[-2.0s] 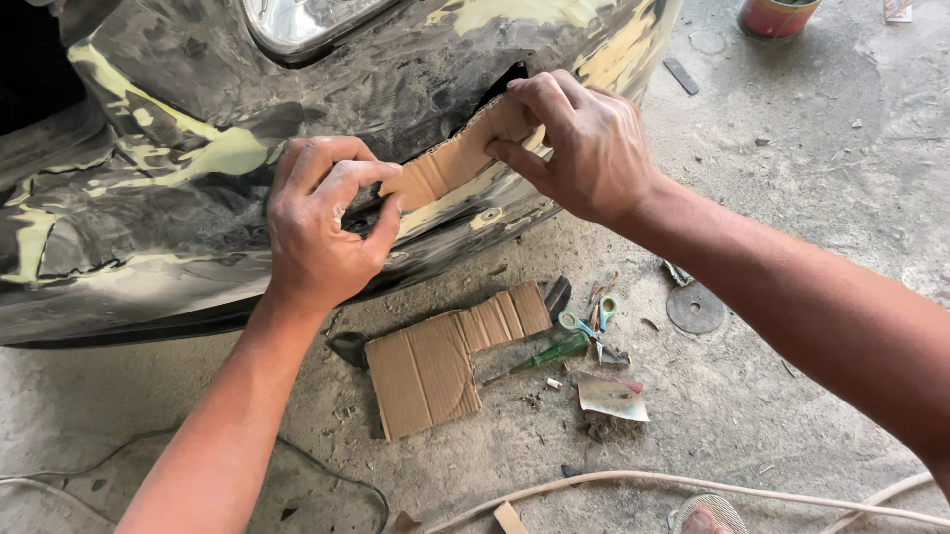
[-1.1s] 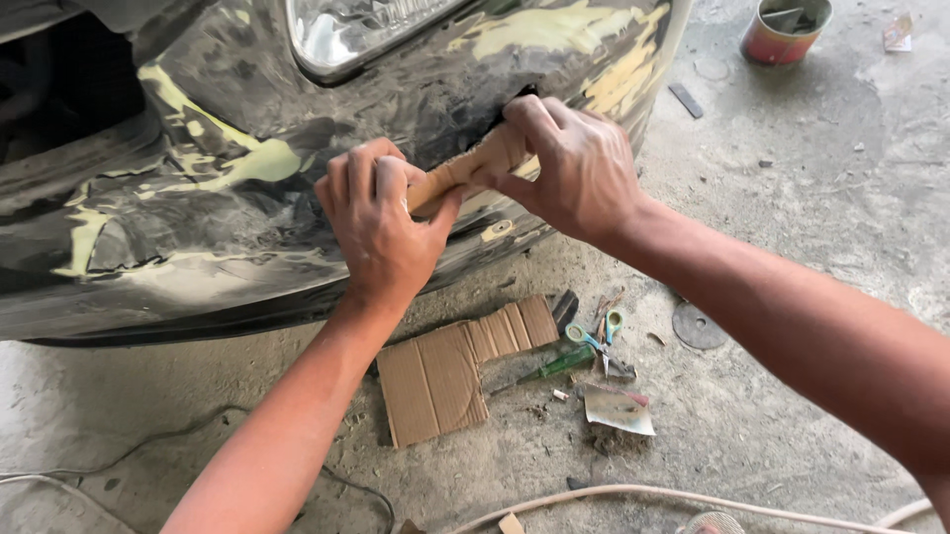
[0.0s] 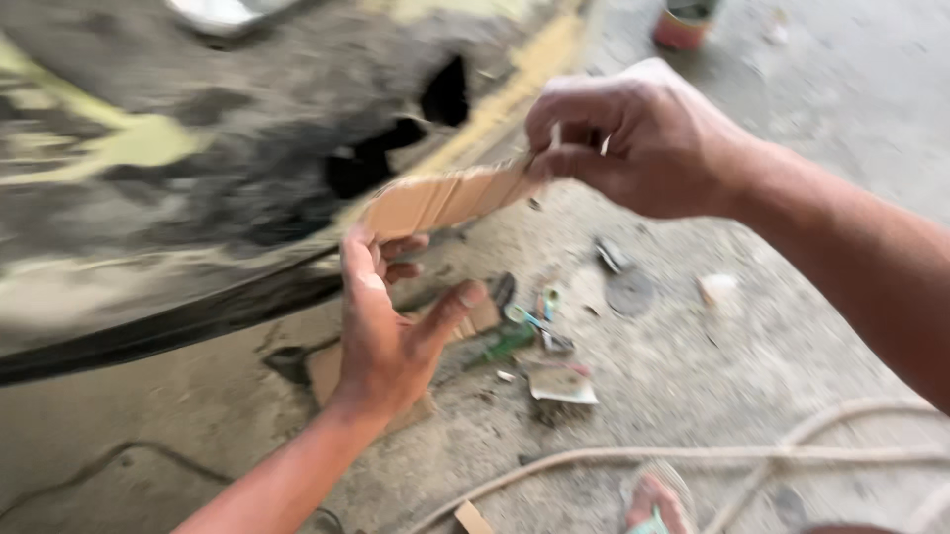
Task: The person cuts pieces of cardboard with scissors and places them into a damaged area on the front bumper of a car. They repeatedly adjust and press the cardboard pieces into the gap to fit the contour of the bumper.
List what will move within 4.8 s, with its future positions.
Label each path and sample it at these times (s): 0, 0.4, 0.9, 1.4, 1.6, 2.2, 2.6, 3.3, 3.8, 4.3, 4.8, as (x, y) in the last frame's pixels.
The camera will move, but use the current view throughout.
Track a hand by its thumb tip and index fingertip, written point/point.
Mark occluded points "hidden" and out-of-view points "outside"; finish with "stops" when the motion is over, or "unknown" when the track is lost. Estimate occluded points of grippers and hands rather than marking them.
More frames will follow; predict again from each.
small rounded cardboard strip: (445, 199) (542, 295) (528, 351) (572, 352) (577, 346) (586, 352) (545, 334) (551, 341) (553, 341) (550, 344) (543, 349)
blue-handled scissors: (537, 320) (537, 320) (543, 325) hidden hidden hidden (609, 336) (610, 325) (611, 330) (609, 334) (601, 340)
left hand: (464, 283)/(399, 217) (545, 300)/(539, 289) (525, 344)/(528, 343) (569, 348)/(577, 326) (572, 341)/(578, 319) (582, 342)/(593, 328) (557, 324)/(557, 321) (566, 326)/(568, 324) (567, 329)/(570, 324) (564, 333)/(566, 331) (558, 339)/(563, 339)
right hand: (531, 180)/(543, 173) (571, 338)/(571, 325) (569, 339)/(572, 329) (580, 332)/(573, 343) (586, 345)/(571, 330) (589, 373)/(567, 346) (615, 387)/(589, 353) (612, 376)/(587, 351) (609, 378)/(585, 352) (610, 379)/(588, 362) (604, 387)/(579, 361)

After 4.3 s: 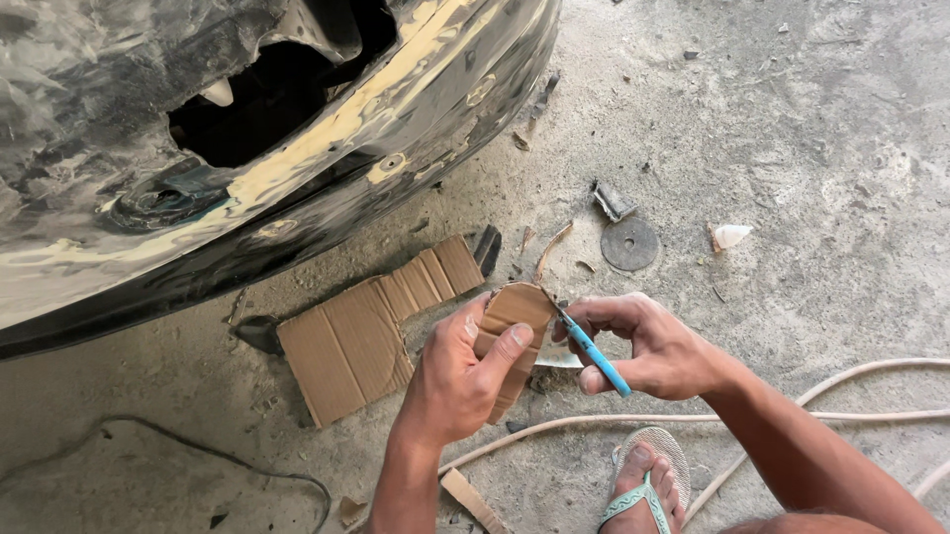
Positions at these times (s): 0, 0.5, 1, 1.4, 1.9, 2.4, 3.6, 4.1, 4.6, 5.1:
small rounded cardboard strip: (511, 346) (502, 352) (502, 364) (494, 355) (411, 243) (298, 109) (277, 108) (250, 95) (257, 76) (230, 83)
blue-handled scissors: (582, 340) (573, 344) (578, 356) (585, 299) (621, 295) stops
left hand: (527, 334)/(534, 326) (519, 341)/(529, 336) (526, 360)/(529, 361) (514, 352)/(526, 343) (385, 271)/(380, 254) (176, 263)/(139, 250) (150, 261)/(115, 251) (159, 133)/(155, 113) (143, 126)/(162, 109) (116, 143)/(131, 122)
right hand: (583, 393)/(562, 359) (576, 399)/(552, 357) (575, 412)/(559, 380) (588, 333)/(581, 287) (604, 260)/(607, 202) (352, 59)/(320, 49) (341, 52)/(300, 43) (335, 60)/(305, 9) outside (325, 15)/outside

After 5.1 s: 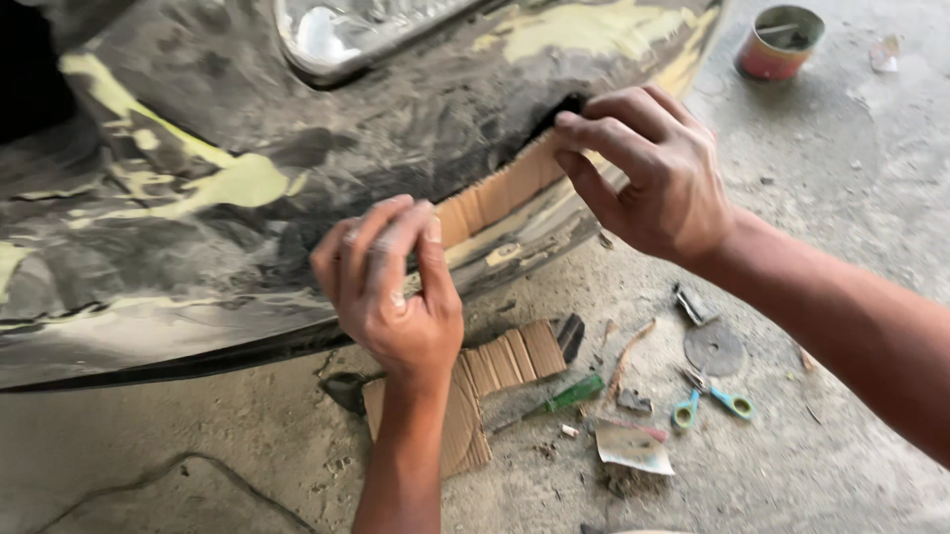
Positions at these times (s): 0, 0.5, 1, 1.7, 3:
small rounded cardboard strip: (497, 196) (465, 201) (466, 209) (573, 158) (587, 135)
left hand: (432, 231)/(433, 217) (426, 220)/(433, 213) (422, 228)/(410, 213) (581, 158)/(588, 126) (624, 116)/(601, 114)
right hand: (562, 155)/(559, 135) (498, 184)/(498, 176) (506, 180)/(508, 181) (615, 153)/(624, 134) (597, 160)/(621, 165)

